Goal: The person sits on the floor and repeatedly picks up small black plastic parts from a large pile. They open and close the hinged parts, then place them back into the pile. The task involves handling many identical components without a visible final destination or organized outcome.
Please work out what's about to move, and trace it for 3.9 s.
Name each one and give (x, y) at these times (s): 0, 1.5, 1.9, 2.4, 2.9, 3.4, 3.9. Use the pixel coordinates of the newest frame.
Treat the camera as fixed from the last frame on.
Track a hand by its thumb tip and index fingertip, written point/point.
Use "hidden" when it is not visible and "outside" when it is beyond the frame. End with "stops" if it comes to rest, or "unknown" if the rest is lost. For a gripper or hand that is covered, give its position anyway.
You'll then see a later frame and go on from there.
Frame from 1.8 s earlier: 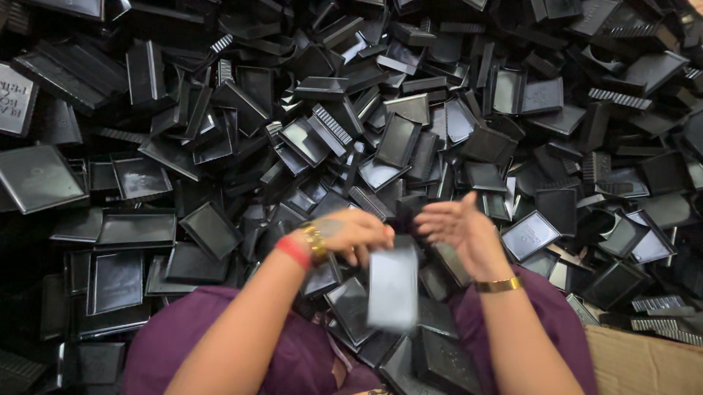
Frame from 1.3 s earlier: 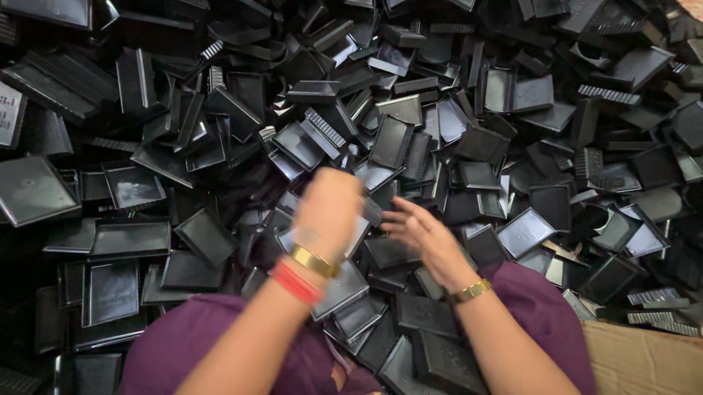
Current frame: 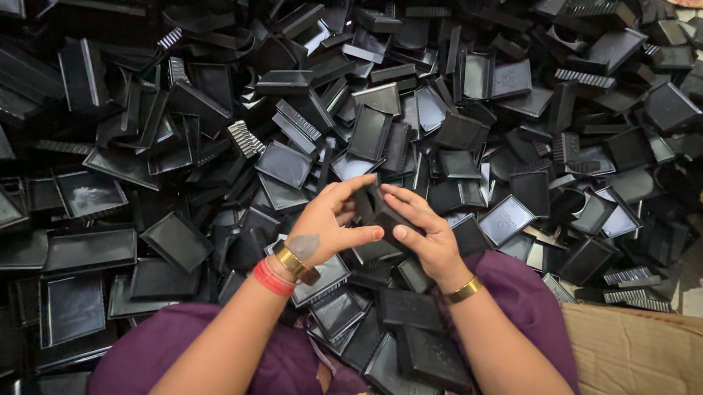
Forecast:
black plastic case half: (376, 208) (403, 211) (403, 203) (388, 204) (380, 204) (373, 216) (374, 219)
glossy black plastic case half: (285, 163) (286, 159) (290, 162) (366, 208) (363, 205) (363, 212) (364, 218)
left hand: (377, 236)/(370, 177) (301, 174)/(283, 159) (299, 185)/(295, 176) (355, 194)/(356, 181) (366, 207)/(356, 177) (362, 203)/(353, 183) (368, 211)/(361, 184)
right hand: (397, 231)/(386, 199) (407, 200)/(387, 190) (419, 197)/(390, 188) (389, 216)/(386, 185) (390, 217)/(386, 187) (385, 223)/(379, 198) (381, 234)/(378, 199)

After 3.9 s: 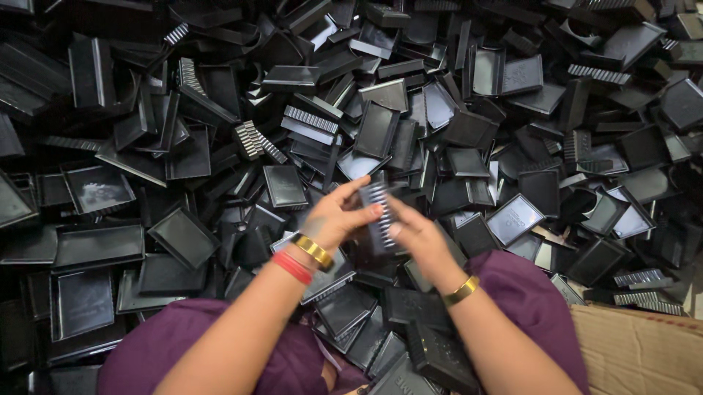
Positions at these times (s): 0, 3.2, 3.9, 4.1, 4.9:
black ribbed plastic case half: hidden hidden (368, 188) (409, 152) (282, 153)
right hand: (388, 232)/(384, 197) outside (384, 196)/(389, 187) (427, 183)/(432, 169) (363, 211)/(373, 172)

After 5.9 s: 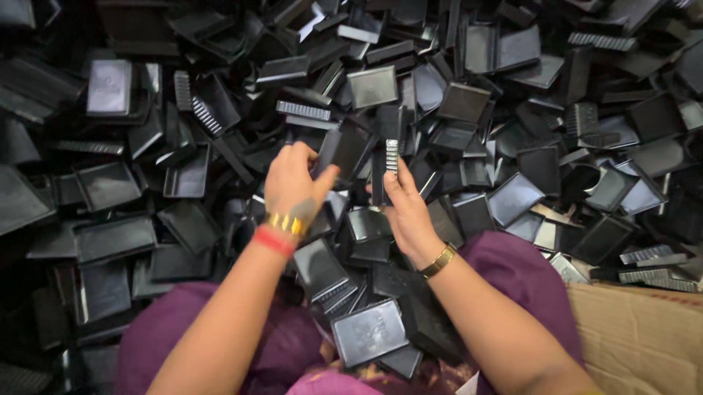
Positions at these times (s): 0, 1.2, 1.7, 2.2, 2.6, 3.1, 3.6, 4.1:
black ribbed plastic case half: (386, 170) (347, 179) (364, 323) (364, 323) (364, 323) (364, 323) hidden hidden
black plastic tray-shaped case half: (343, 151) (346, 184) hidden hidden hidden hidden hidden hidden
black plastic case half: hidden hidden hidden (403, 153) (411, 156) (357, 185) (388, 176) (405, 167)
glossy black plastic case half: hidden (351, 144) (351, 144) (351, 144) (375, 155) (344, 199) (366, 185) (388, 189)
left hand: (334, 176)/(313, 166) (360, 189)/(336, 162) (346, 182)/(339, 172) (368, 176)/(372, 170) (366, 167)/(370, 142) (366, 213)/(341, 185) (392, 173)/(370, 154) (414, 150)/(387, 135)
right hand: (389, 176)/(386, 157) (366, 218)/(370, 175) (455, 150)/(431, 156) (410, 167)/(390, 167) (436, 154)/(406, 158) (371, 202)/(366, 172) (391, 204)/(388, 183) (395, 153)/(384, 144)

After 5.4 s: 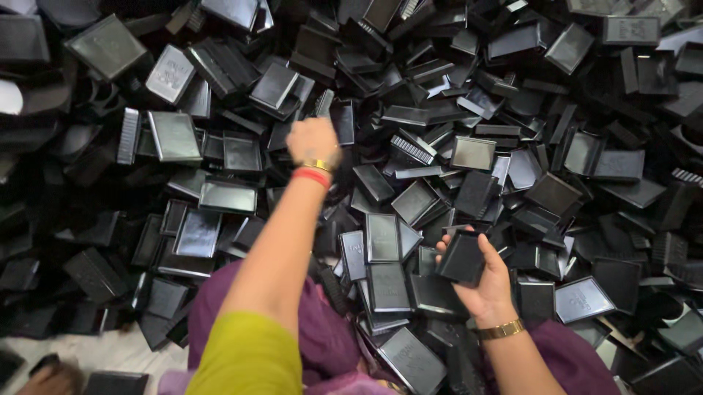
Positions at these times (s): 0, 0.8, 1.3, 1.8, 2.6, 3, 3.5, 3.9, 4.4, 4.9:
black ribbed plastic case half: (462, 258) (462, 261) (458, 260) (438, 234) (368, 333) (368, 333) hidden hidden hidden hidden
glossy black plastic case half: hidden (308, 141) (386, 187) (425, 235) hidden hidden hidden hidden hidden hidden
black plastic case half: hidden hidden hidden hidden (454, 245) (446, 245) (461, 248) (453, 251) outside outside
black plastic case half: hidden hidden hidden hidden hidden (391, 185) (447, 242) (443, 244) hidden hidden
left hand: (323, 125)/(322, 129) (328, 160)/(285, 134) (393, 208)/(370, 172) (435, 239)/(408, 214) (440, 242)/(436, 239) (392, 194)/(385, 178) (452, 262)/(456, 210) (447, 267)/(451, 214) (392, 215)/(378, 197) (398, 274)/(388, 257)
right hand: (482, 237)/(465, 229) (482, 235)/(457, 236) (477, 237)/(455, 234) (428, 268)/(442, 228) (452, 257)/(460, 219) (453, 247)/(454, 224) (465, 250)/(477, 223) (459, 258)/(460, 227) (499, 283)/(454, 273) (435, 260)/(435, 242)

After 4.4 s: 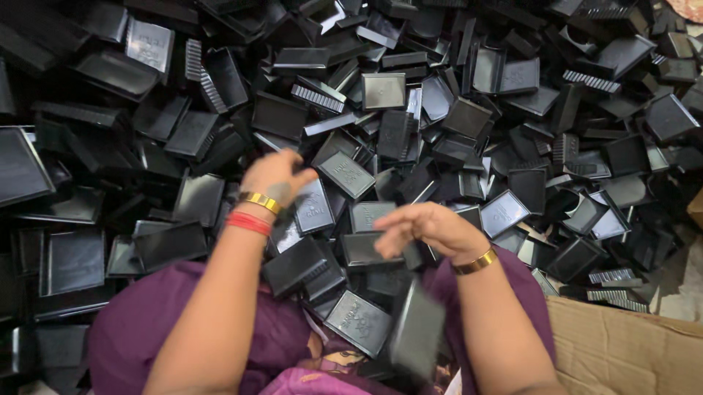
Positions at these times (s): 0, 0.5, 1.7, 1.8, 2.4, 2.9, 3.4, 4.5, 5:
black plastic case half: (415, 329) (432, 332) (432, 332) (432, 332) (432, 332) hidden hidden hidden hidden
black ribbed plastic case half: hidden hidden (349, 144) (387, 165) (403, 179) (366, 187) (361, 197) hidden hidden
black plastic case half: hidden hidden hidden hidden (342, 135) (353, 188) (351, 199) hidden hidden
black ribbed plastic case half: hidden hidden hidden hidden hidden hidden hidden (347, 207) (371, 208)
left hand: (314, 174)/(295, 158) (335, 233)/(322, 217) (331, 151)/(321, 155) (359, 168)/(353, 173) (333, 144)/(330, 132) (357, 209)/(344, 180) (351, 191)/(331, 169) (331, 162)/(350, 170) (353, 182)/(356, 178)
right hand: (426, 220)/(385, 220) (366, 211)/(363, 191) (405, 178)/(408, 160) (401, 188)/(405, 158) (420, 171)/(401, 171) (371, 208)/(377, 172) (360, 225)/(366, 183) (423, 158)/(413, 173) (437, 174)/(442, 163)

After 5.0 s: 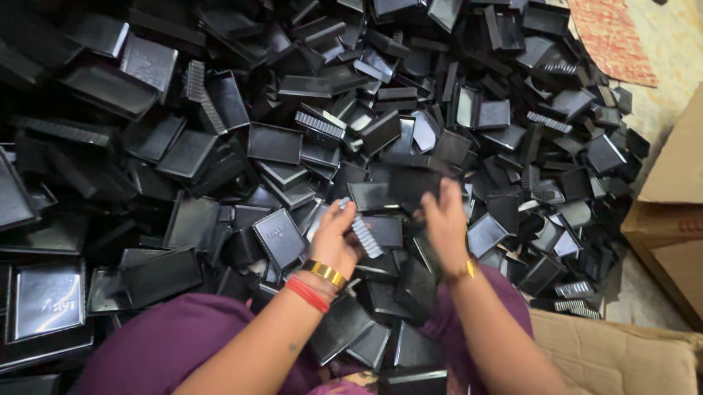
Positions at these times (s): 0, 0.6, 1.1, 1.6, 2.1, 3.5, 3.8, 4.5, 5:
black ribbed plastic case half: (360, 230) (389, 269) (432, 282) (398, 314) (398, 314) hidden hidden hidden hidden
black plastic case half: (413, 189) (414, 274) (436, 288) hidden hidden hidden hidden hidden hidden
black ribbed plastic case half: hidden hidden hidden (393, 191) (353, 222) (436, 263) (448, 280) hidden hidden
black ribbed plastic case half: hidden hidden hidden hidden hidden hidden hidden (334, 204) (318, 201)
left hand: (345, 205)/(345, 201) (387, 254)/(388, 222) (433, 297)/(416, 261) (390, 254)/(377, 217) (325, 195)/(352, 201) (443, 287)/(410, 245) (428, 280)/(419, 265) (330, 175)/(328, 169) (297, 178)/(303, 177)
right hand: (424, 198)/(427, 188) (431, 273)/(418, 254) (478, 243)/(453, 255) (395, 200)/(399, 197) (373, 181)/(388, 136) (485, 238)/(455, 238) (487, 175)/(452, 197) (351, 195)/(358, 209) (380, 188)/(377, 173)

